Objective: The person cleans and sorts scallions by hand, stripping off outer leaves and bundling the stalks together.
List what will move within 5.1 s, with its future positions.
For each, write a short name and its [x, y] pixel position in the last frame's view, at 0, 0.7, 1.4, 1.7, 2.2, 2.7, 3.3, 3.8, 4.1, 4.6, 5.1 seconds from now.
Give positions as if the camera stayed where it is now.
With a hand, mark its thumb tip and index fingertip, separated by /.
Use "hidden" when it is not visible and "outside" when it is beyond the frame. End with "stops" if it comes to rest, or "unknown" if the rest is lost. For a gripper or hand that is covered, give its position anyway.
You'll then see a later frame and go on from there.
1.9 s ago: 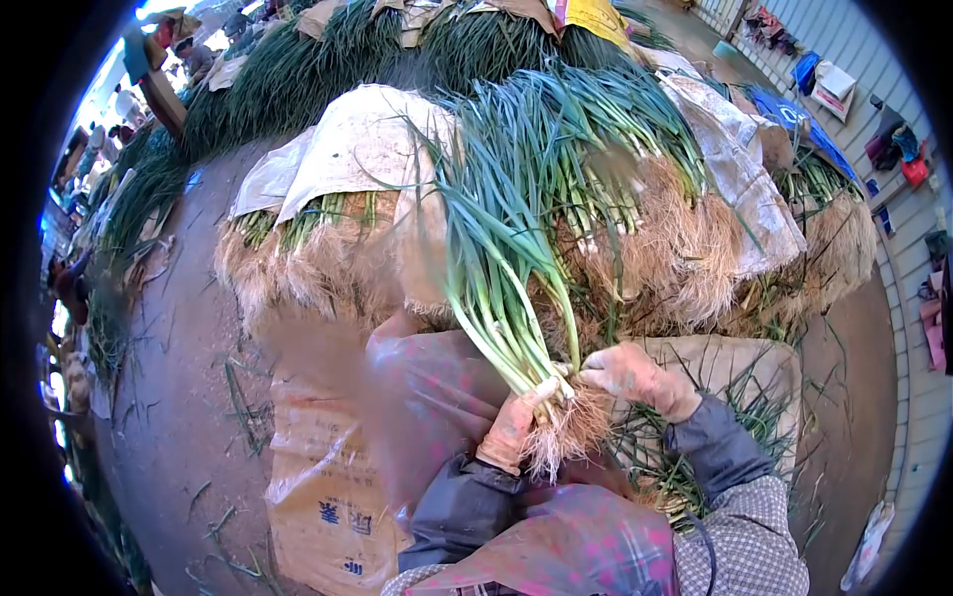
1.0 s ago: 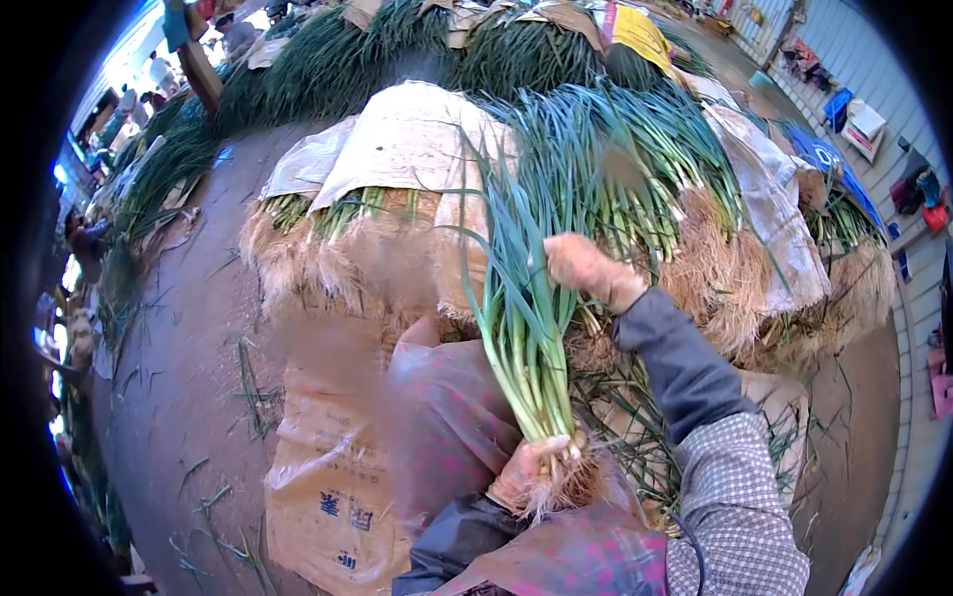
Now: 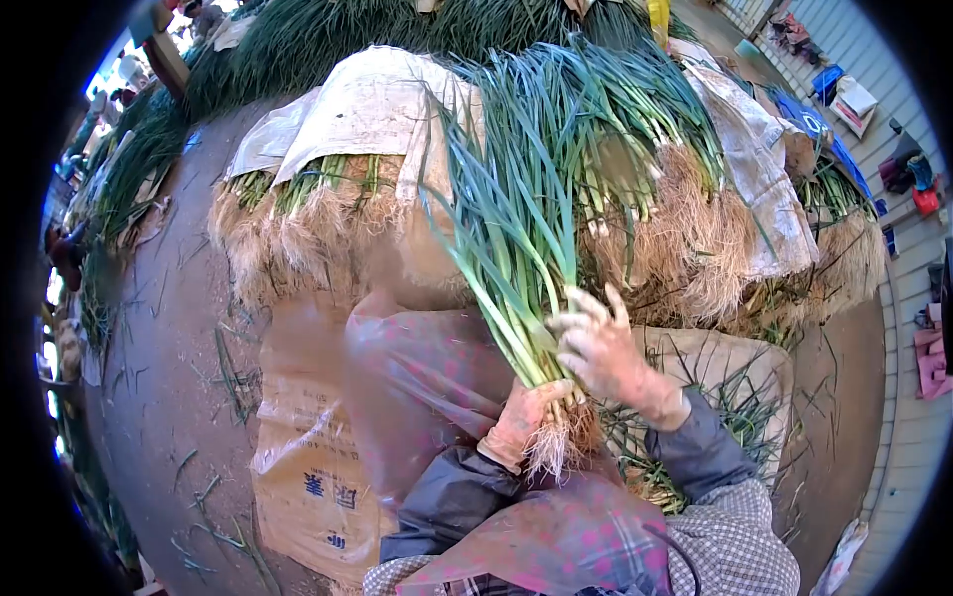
large bunch of scallions: [517, 291] [634, 337] [708, 365] [682, 308] [402, 333] [387, 366] [398, 363] [321, 419] [341, 442] [311, 437] [279, 426]
tan printed sack: [316, 454] [316, 454] [316, 454] [316, 454] [316, 454] [316, 454] [316, 454] [316, 454] [316, 454] [272, 460] [301, 435]
left hand: [571, 386]/[575, 364] [624, 385]/[641, 387] [677, 418]/[675, 420] [646, 395]/[652, 395] [375, 527]/[409, 506] [384, 560]/[411, 522] [308, 505]/[300, 489] [398, 485]/[400, 485] [433, 488]/[436, 490] [378, 473]/[380, 471] [330, 434]/[333, 423]
right hand: [554, 356]/[563, 334] [689, 427]/[699, 405] [668, 409]/[674, 404] [677, 427]/[704, 404] [583, 310]/[587, 285] [713, 301]/[718, 304] [530, 220]/[501, 213] [246, 133]/[248, 145] [368, 308]/[376, 296] [300, 309]/[307, 311] [310, 305]/[313, 279]

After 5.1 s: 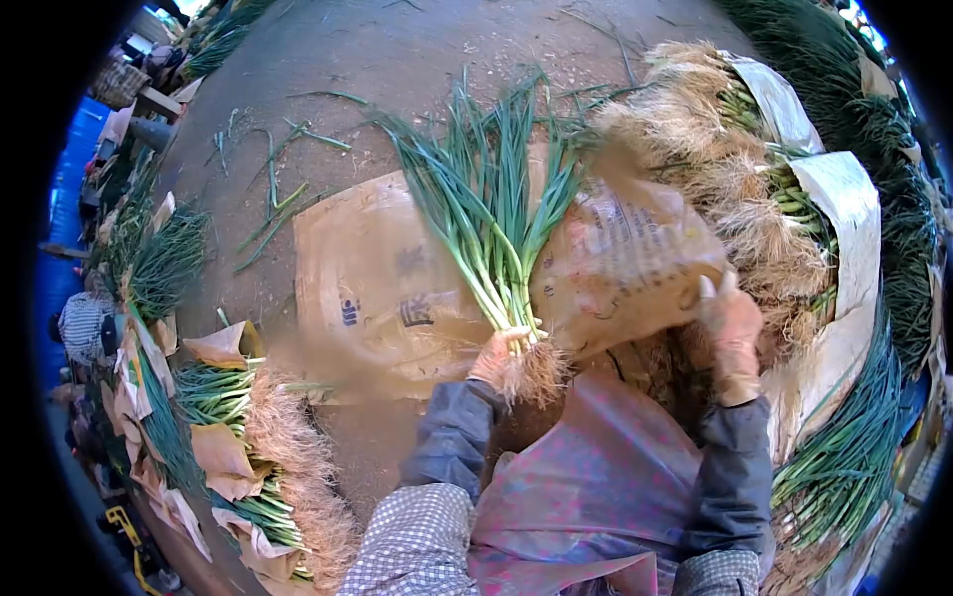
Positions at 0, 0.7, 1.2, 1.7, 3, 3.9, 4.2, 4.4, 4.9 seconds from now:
large bunch of scallions: [494, 246] [526, 303] [528, 299] [533, 303] [498, 268] hidden hidden hidden hidden
left hand: [524, 330]/[535, 323] [548, 413]/[565, 411] [512, 297]/[501, 282] [359, 428]/[361, 412] [505, 353]/[520, 349] outside outside outside [672, 595]/[686, 588]
right hand: [704, 280]/[731, 273] [530, 388]/[521, 397] [537, 382]/[527, 390] [546, 379]/[532, 392] [798, 551]/[791, 540] outside outside outside outside

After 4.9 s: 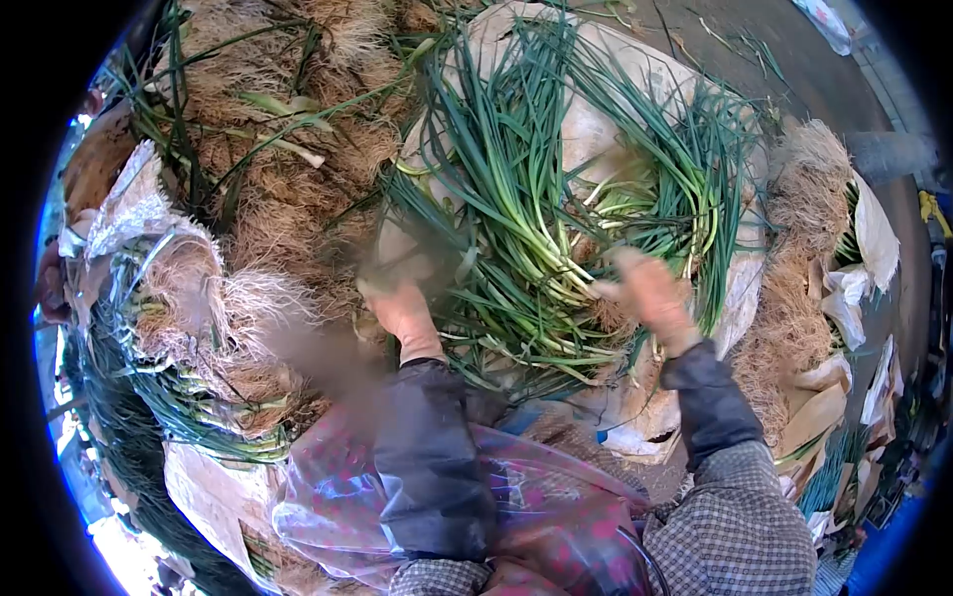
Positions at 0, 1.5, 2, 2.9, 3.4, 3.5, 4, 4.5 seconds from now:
small bunch of scallions: hidden [471, 275] [559, 291] [546, 265] [426, 268] [443, 268] [399, 262] [397, 282]
loose pile of thin scallions: [581, 209] [581, 209] [581, 209] [581, 209] [581, 209] [578, 219] [602, 218] [600, 216]
left hand: [395, 277]/[372, 272] [462, 346]/[503, 351] [526, 349]/[536, 337] [522, 335]/[526, 351] [454, 331]/[464, 324] [451, 330]/[462, 322] [419, 327]/[438, 312] [428, 344]/[437, 308]
right hand: [604, 279]/[622, 260] [499, 340]/[498, 327] [545, 374]/[542, 389] [573, 396]/[577, 408] [546, 354]/[567, 297] [520, 341]/[539, 305] [716, 257]/[710, 251] [614, 266]/[631, 241]

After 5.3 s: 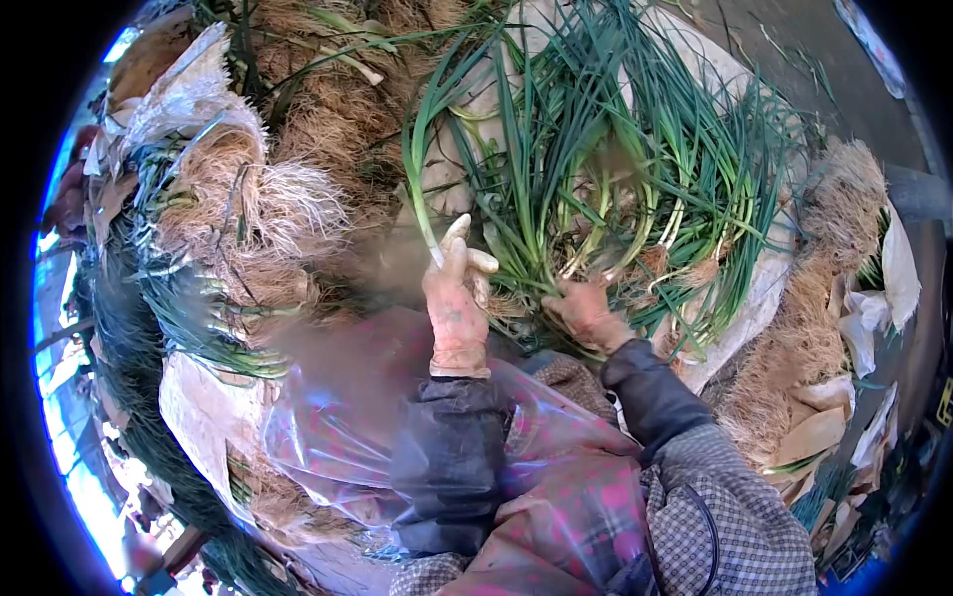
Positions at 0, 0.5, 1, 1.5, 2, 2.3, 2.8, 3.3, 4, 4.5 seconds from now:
small bunch of scallions: [417, 194] [417, 188] [410, 171] [419, 172] [424, 179] [442, 176] [431, 181] [455, 194] [495, 199] [384, 195]
loose pile of thin scallions: [625, 179] [637, 162] [645, 148] [649, 147] [647, 162] [644, 162] [662, 160] stops
left hand: [458, 240]/[466, 219] [456, 234]/[472, 217] [450, 228]/[466, 211] [457, 223]/[474, 209] [459, 227]/[474, 212] [484, 227]/[493, 211] [470, 232]/[478, 218] [485, 227]/[490, 232] [529, 273]/[540, 281] [420, 352]/[440, 320]
right hand: [553, 304]/[567, 291] [645, 241]/[638, 246] [551, 192]/[569, 194] [600, 214]/[597, 219] [688, 241]/[692, 249] [599, 222]/[612, 215] [524, 252]/[543, 248] [661, 268]/[662, 272] [546, 300]/[553, 292] [524, 240]/[524, 232]

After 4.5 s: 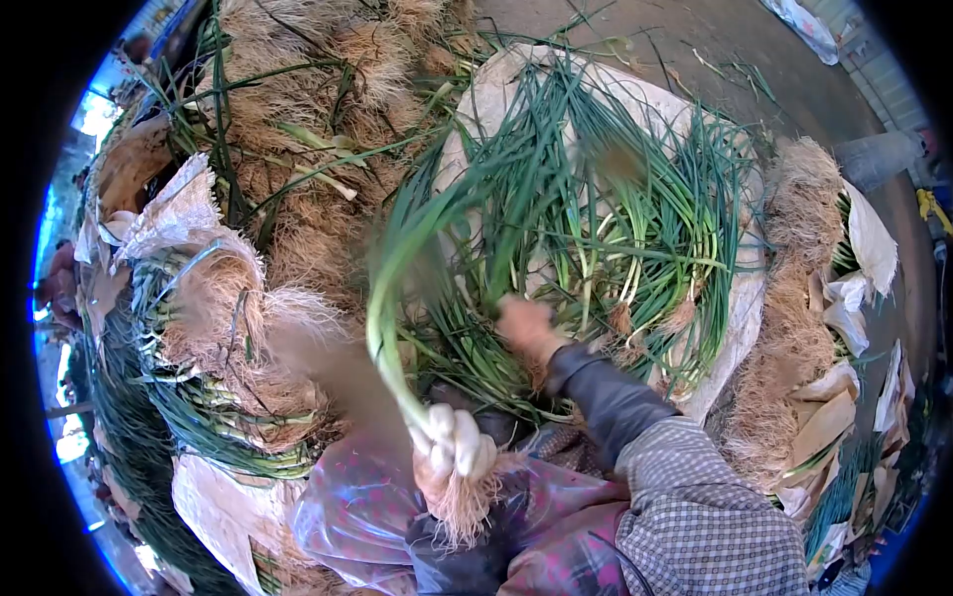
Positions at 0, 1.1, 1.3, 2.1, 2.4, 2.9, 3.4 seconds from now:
small bunch of scallions: [384, 328] [419, 321] [501, 296] stops
left hand: [438, 454]/[450, 427] [505, 373]/[499, 367] [570, 383]/[563, 375] [551, 359]/[544, 353] [559, 371]/[549, 358] [547, 373]/[545, 356] [525, 363]/[544, 350]
right hand: [509, 326]/[508, 317] [571, 304]/[587, 299] [556, 306]/[567, 306] [679, 293]/[691, 293] [530, 356]/[532, 347] [554, 425]/[560, 418] [566, 395]/[544, 385]

